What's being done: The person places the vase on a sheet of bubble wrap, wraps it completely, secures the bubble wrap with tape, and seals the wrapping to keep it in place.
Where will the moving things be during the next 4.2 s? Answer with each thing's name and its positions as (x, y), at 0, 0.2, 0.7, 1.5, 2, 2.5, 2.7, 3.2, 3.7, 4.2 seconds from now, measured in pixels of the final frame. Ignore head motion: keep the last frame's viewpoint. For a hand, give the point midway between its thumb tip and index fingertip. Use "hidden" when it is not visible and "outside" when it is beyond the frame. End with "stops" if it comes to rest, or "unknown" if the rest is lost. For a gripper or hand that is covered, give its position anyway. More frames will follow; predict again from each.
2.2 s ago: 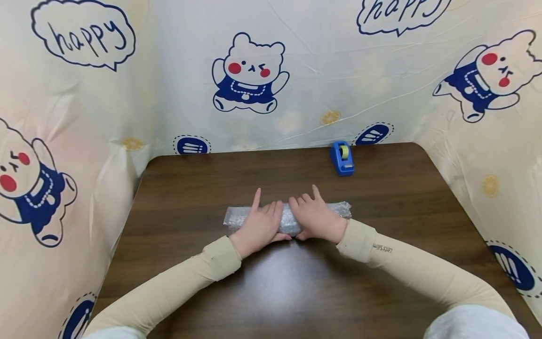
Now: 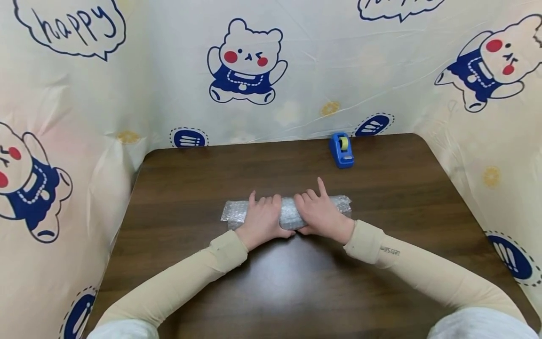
bubble-wrapped vase: (286, 213) (286, 213) (282, 210) (277, 206) stops
left hand: (279, 220) (277, 219) (273, 215) (267, 212) stops
right hand: (291, 215) (290, 215) (291, 210) (318, 167) (347, 153) (340, 154) stops

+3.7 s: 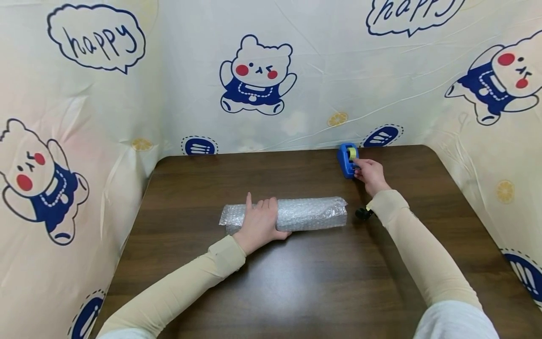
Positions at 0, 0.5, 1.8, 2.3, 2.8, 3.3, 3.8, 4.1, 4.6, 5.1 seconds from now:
strip of clear tape: hidden (354, 167) (354, 173) (354, 174) (359, 178) (357, 177) stops
right hand: (347, 160) (348, 164) (352, 174) (351, 177) (354, 181) (352, 178) (354, 180) (356, 182) (357, 181) (357, 186)

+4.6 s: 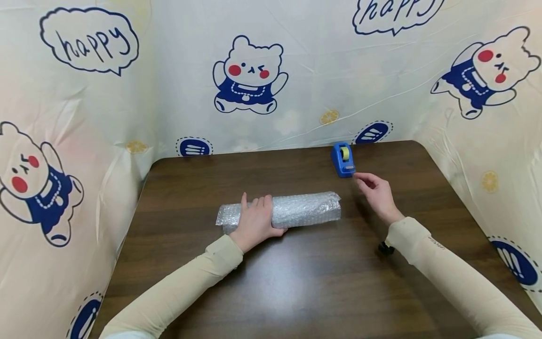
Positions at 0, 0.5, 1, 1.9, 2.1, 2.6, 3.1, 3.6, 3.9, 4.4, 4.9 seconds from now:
strip of clear tape: (348, 176) (346, 176) (345, 176) (349, 172) (349, 174) (348, 176) (353, 171) (329, 164) (295, 174) (282, 185) (281, 196)
left hand: (270, 216) (269, 217) (269, 216) (269, 216) (269, 216) (269, 215) (270, 213) (271, 213) (273, 215) (273, 214) (277, 201)
right hand: (349, 177) (349, 181) (349, 166) (346, 165) (344, 170) (340, 176) (348, 170) (324, 160) (290, 170) (275, 186) (278, 200)

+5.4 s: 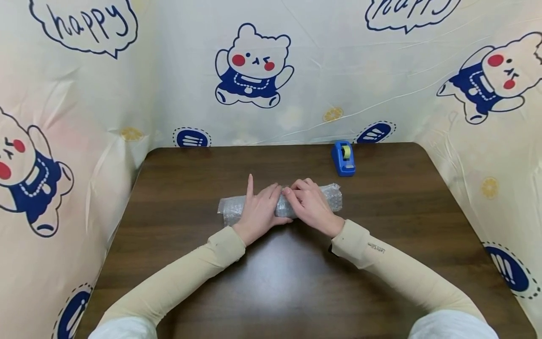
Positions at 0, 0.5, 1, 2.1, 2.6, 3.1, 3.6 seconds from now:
right hand: (279, 196) (278, 190) (277, 205) (280, 209) (279, 212) (282, 211) (285, 216)

